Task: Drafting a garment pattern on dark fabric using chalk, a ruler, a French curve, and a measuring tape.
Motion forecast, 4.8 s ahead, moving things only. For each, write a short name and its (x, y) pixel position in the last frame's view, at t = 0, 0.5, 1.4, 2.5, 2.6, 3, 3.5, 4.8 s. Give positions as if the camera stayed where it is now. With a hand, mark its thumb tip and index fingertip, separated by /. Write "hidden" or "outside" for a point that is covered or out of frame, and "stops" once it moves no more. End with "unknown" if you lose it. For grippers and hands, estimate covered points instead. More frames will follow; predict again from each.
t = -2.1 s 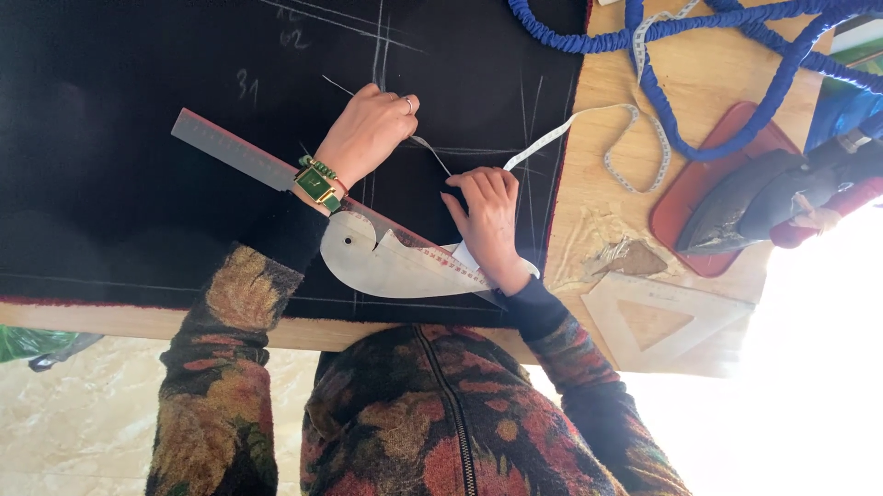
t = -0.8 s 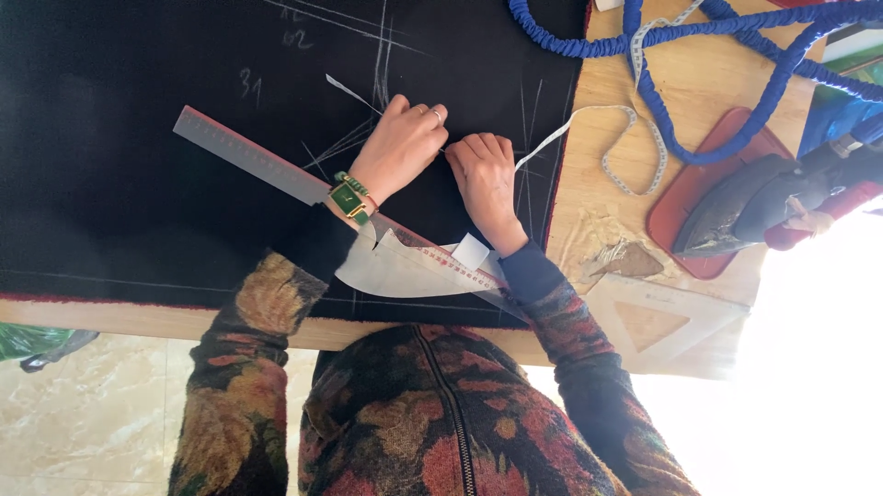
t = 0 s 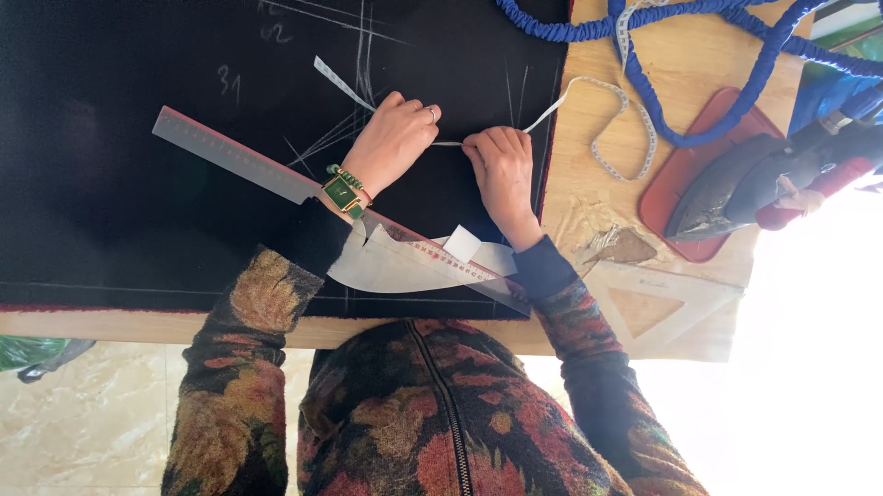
white measuring tape: (552, 109) (549, 107) (552, 104) (573, 113) (573, 112) (586, 113) (588, 114) (572, 125)
left hand: (436, 124)/(425, 130) (434, 118)/(425, 122) (448, 130)/(446, 143) (453, 139)/(448, 144) (454, 140)/(448, 145) (451, 144)/(449, 143) (452, 142)/(452, 140) (310, 260)/(288, 242)
right hand: (465, 146)/(469, 147) (465, 143)/(469, 145) (466, 139)/(466, 146) (529, 142)/(528, 145) (530, 143)/(528, 145) (534, 146)/(529, 146) (536, 145)/(529, 145) (579, 130)/(571, 129)

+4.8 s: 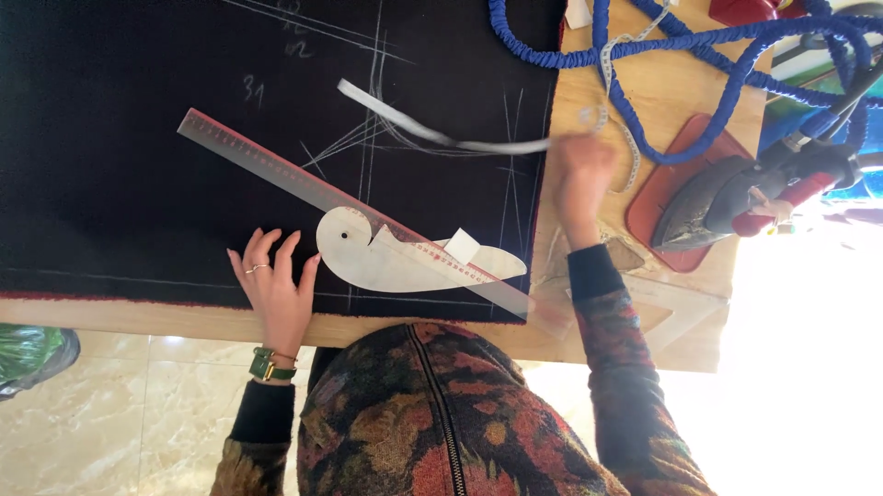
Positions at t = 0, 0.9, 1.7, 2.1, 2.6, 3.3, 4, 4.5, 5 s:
white measuring tape: (563, 139) (600, 133) stops
white square tailor's chalk: (462, 247) (449, 246) (151, 94) (149, 83) (148, 82) (166, 103) (416, 257) (406, 255) (393, 254)
long clear ruler with red edge: (370, 220) (370, 220) (370, 220) (370, 220) (370, 220) (370, 220) (370, 220) (370, 220) (350, 226)
left hand: (318, 255)/(298, 236) (308, 271)/(297, 253) (89, 260)/(70, 245) (97, 258)/(80, 242) (96, 256)/(78, 241) (102, 254)/(83, 242) (110, 253)/(92, 239) (159, 263)/(150, 254) (312, 263)/(313, 251)
right hand: (569, 144)/(563, 142) (437, 246)/(454, 236) (136, 91)/(143, 73) (141, 81)/(138, 59) (135, 80)/(135, 58) (156, 106)/(165, 97) (404, 256)/(419, 251) (399, 256)/(409, 251) (388, 257)/(396, 253)

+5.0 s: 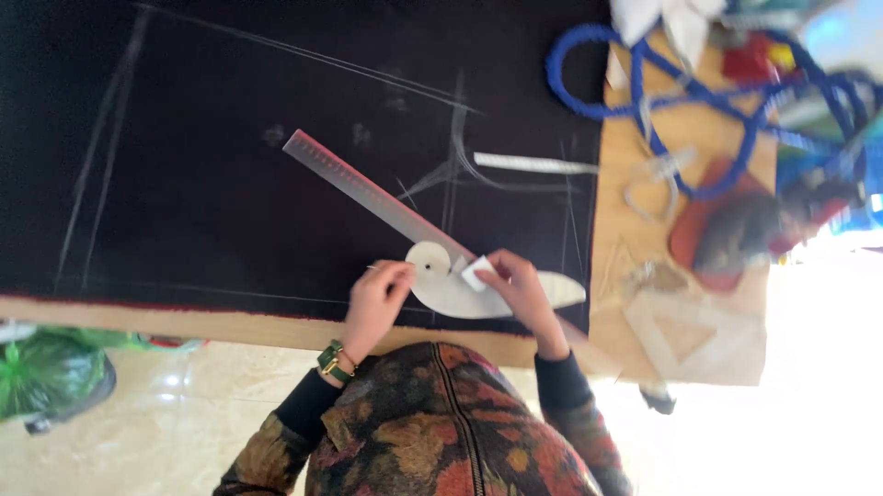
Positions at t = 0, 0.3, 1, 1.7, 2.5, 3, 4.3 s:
white measuring tape: (654, 169) (654, 169) (644, 170) (638, 189) stops
white square tailor's chalk: (477, 273) (442, 286) (556, 163) (441, 282) (386, 310) stops
long clear ruler with red edge: (441, 248) (391, 235) (369, 251) (346, 252) (299, 224) stops
left hand: (411, 279)/(413, 269) (419, 265)/(425, 269) (385, 264)/(392, 265) (356, 262)/(363, 264) (336, 262)/(350, 261) (334, 263)/(349, 262) (338, 268)/(354, 269)
right hand: (476, 274)/(482, 271) (437, 285)/(442, 284) (554, 155)/(558, 158) (431, 276)/(434, 274) (388, 306)/(397, 312) stops

